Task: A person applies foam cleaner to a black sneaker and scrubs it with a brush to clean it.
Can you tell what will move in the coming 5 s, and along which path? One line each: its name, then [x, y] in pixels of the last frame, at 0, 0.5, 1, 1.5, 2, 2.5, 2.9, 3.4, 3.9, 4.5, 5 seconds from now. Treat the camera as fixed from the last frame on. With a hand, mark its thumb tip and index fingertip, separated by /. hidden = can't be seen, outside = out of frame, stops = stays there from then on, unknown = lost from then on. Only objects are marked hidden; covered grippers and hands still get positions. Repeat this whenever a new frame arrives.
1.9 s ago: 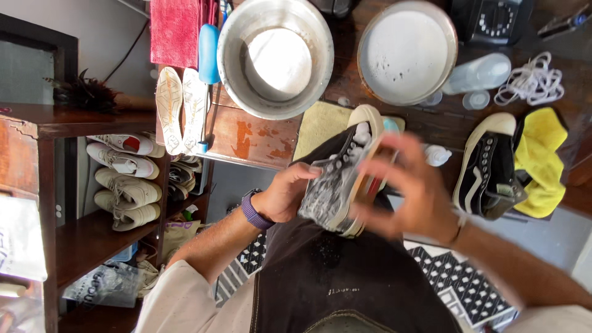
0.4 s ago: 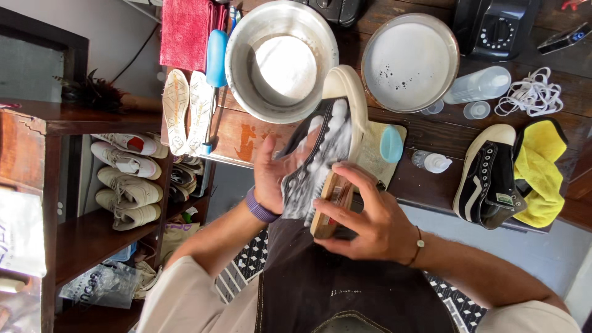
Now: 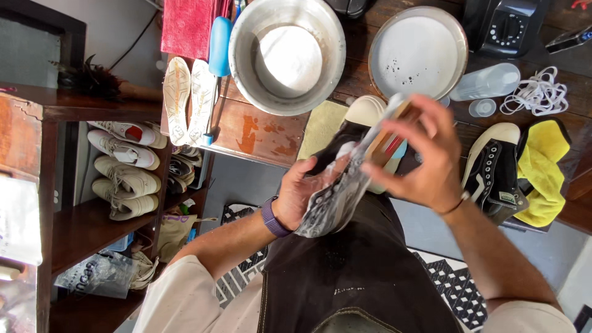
black high-top sneaker: [339, 171] [334, 167] [332, 169] [340, 174] [339, 166] [335, 154] [334, 149] [307, 167] [278, 165] [292, 153] [286, 160]
wooden scrub brush: [388, 137] [355, 185] [355, 180] [396, 125] [356, 196] [345, 187] [328, 203] [339, 142] [316, 147] [273, 204] [333, 143]
left hand: [311, 159]/[359, 152] [309, 156]/[339, 159] [308, 157]/[339, 160] [314, 162]/[348, 162] [309, 160]/[341, 159] [310, 145]/[342, 152] [302, 141]/[338, 147] [287, 146]/[321, 149] [264, 142]/[298, 144] [262, 129]/[304, 138] [269, 126]/[309, 142]
right hand: [365, 166]/[384, 126] [340, 217]/[346, 179] [342, 213]/[345, 172] [375, 150]/[391, 113] [340, 224]/[347, 189] [325, 216]/[334, 181] [304, 237]/[313, 198] [316, 164]/[331, 128] [296, 168]/[308, 134] [256, 235]/[260, 201] [310, 155]/[334, 125]

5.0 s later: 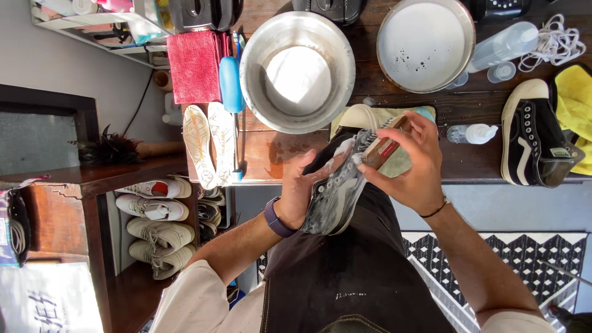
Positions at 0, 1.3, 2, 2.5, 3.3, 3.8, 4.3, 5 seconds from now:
black high-top sneaker: [339, 176] [358, 173] [399, 152] [414, 170] [394, 174] [387, 167] [387, 176] [384, 166]
wooden scrub brush: [383, 146] [383, 160] [418, 181] [451, 130] [430, 136] [412, 184] [420, 133] [420, 153]
left hand: [315, 147]/[354, 151] [360, 153]/[389, 164] [391, 135]/[420, 145] [402, 146]/[423, 142] [376, 156]/[396, 143] [366, 150]/[391, 134] [367, 150]/[389, 141] [379, 173]/[388, 175]
right hand: [361, 164]/[380, 129] [361, 180]/[381, 142] [399, 217]/[408, 171] [431, 152]/[436, 114] [421, 169]/[416, 127] [411, 219]/[399, 182] [408, 157]/[407, 128] [405, 179]/[406, 143]

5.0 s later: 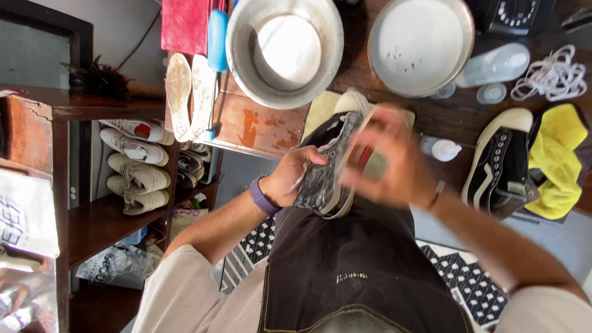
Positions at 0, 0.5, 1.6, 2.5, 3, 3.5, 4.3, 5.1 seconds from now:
black high-top sneaker: [331, 157] [329, 110] [329, 104] [333, 104] [330, 108] [339, 112] [343, 109] [348, 117]
wooden scrub brush: [361, 153] [375, 148] [401, 138] [372, 169] [396, 140] [374, 161] [360, 167] [367, 166]
left hand: [325, 163]/[333, 167] [320, 132]/[335, 94] [311, 131]/[314, 84] [317, 134]/[320, 88] [322, 139]/[331, 90] [330, 158]/[356, 125] [337, 150]/[370, 124] [330, 165]/[349, 124]
right hand: [340, 174]/[351, 139] [351, 175]/[364, 139] [370, 157]/[402, 128] [338, 198]/[367, 163] [369, 159]/[397, 127] [348, 192]/[369, 151] [338, 198]/[351, 160] [343, 192]/[362, 153]

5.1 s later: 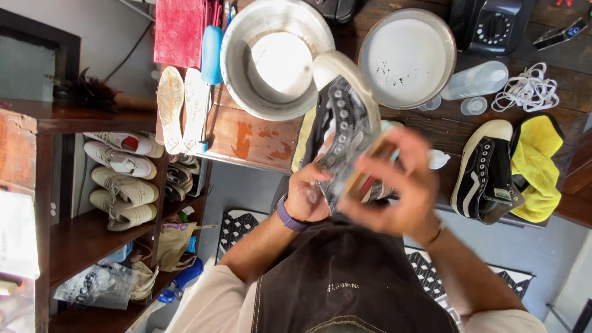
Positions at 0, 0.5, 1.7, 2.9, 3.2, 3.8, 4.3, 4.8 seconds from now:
black high-top sneaker: [344, 128] [339, 130] [342, 156] [321, 184] [329, 188] [327, 187] [322, 183] [319, 175]
wooden scrub brush: [366, 174] [361, 196] [415, 106] [379, 160] [390, 140] [376, 134] [364, 153] [337, 181]
left hand: [328, 174]/[344, 134] [313, 154]/[330, 125] [314, 188]/[350, 151] [310, 141]/[352, 161] [315, 157]/[361, 162] [316, 157]/[354, 164] [311, 146]/[348, 148] [312, 140]/[351, 147]
right hand: [343, 200]/[361, 161] [338, 226]/[353, 190] [377, 127]/[409, 94] [355, 196]/[369, 147] [368, 168]/[383, 135] [352, 161]/[365, 127] [341, 179]/[353, 141] [323, 224]/[323, 189]

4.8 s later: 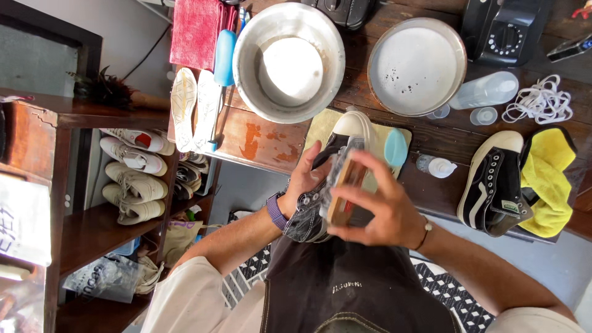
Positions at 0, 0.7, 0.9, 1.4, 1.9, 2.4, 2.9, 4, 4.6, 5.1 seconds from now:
black high-top sneaker: [326, 180] [324, 183] [324, 182] [331, 181] [332, 167] [333, 186] [322, 184] [346, 122] [356, 126] [349, 128]
wooden scrub brush: [344, 187] [355, 177] [349, 176] [385, 126] [335, 202] [379, 138] [353, 189] [363, 203] [354, 201] [354, 184]
left hand: [320, 145]/[359, 154] [328, 160]/[351, 149] [321, 148]/[355, 158] [324, 149]/[346, 137] [315, 134]/[353, 145] [327, 144]/[361, 154] [317, 229]/[333, 184] [336, 133]/[351, 124] [343, 158]/[350, 143] [328, 151]/[364, 135]
right hand: [328, 229]/[330, 194] [339, 210]/[347, 174] [328, 206]/[338, 171] [363, 144]/[380, 112] [318, 239]/[321, 202] [357, 158]/[373, 125] [334, 226]/[339, 189] [333, 238]/[350, 199] [328, 237]/[339, 196] [331, 218]/[349, 178]

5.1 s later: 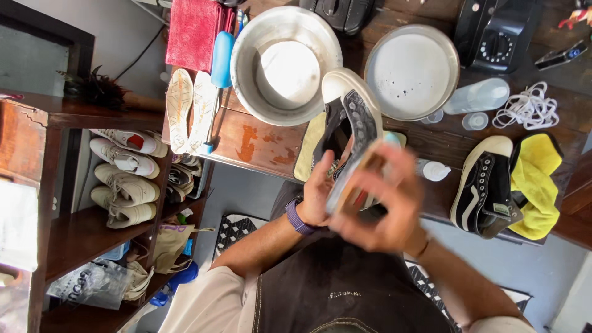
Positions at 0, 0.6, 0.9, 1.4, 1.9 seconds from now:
black high-top sneaker: [350, 130] [353, 137] [346, 144] [337, 142] [329, 163]
wooden scrub brush: [356, 185] [337, 202] [339, 210] [355, 210] [372, 174]
left hand: [329, 152]/[364, 137] [324, 163]/[365, 150] [326, 161]/[347, 160] [322, 150]/[341, 140] [317, 169]/[328, 156]
right hand: [333, 219]/[351, 179] [313, 237]/[324, 200] [316, 241]/[324, 205] [327, 238]/[341, 203] [358, 194]/[361, 172]

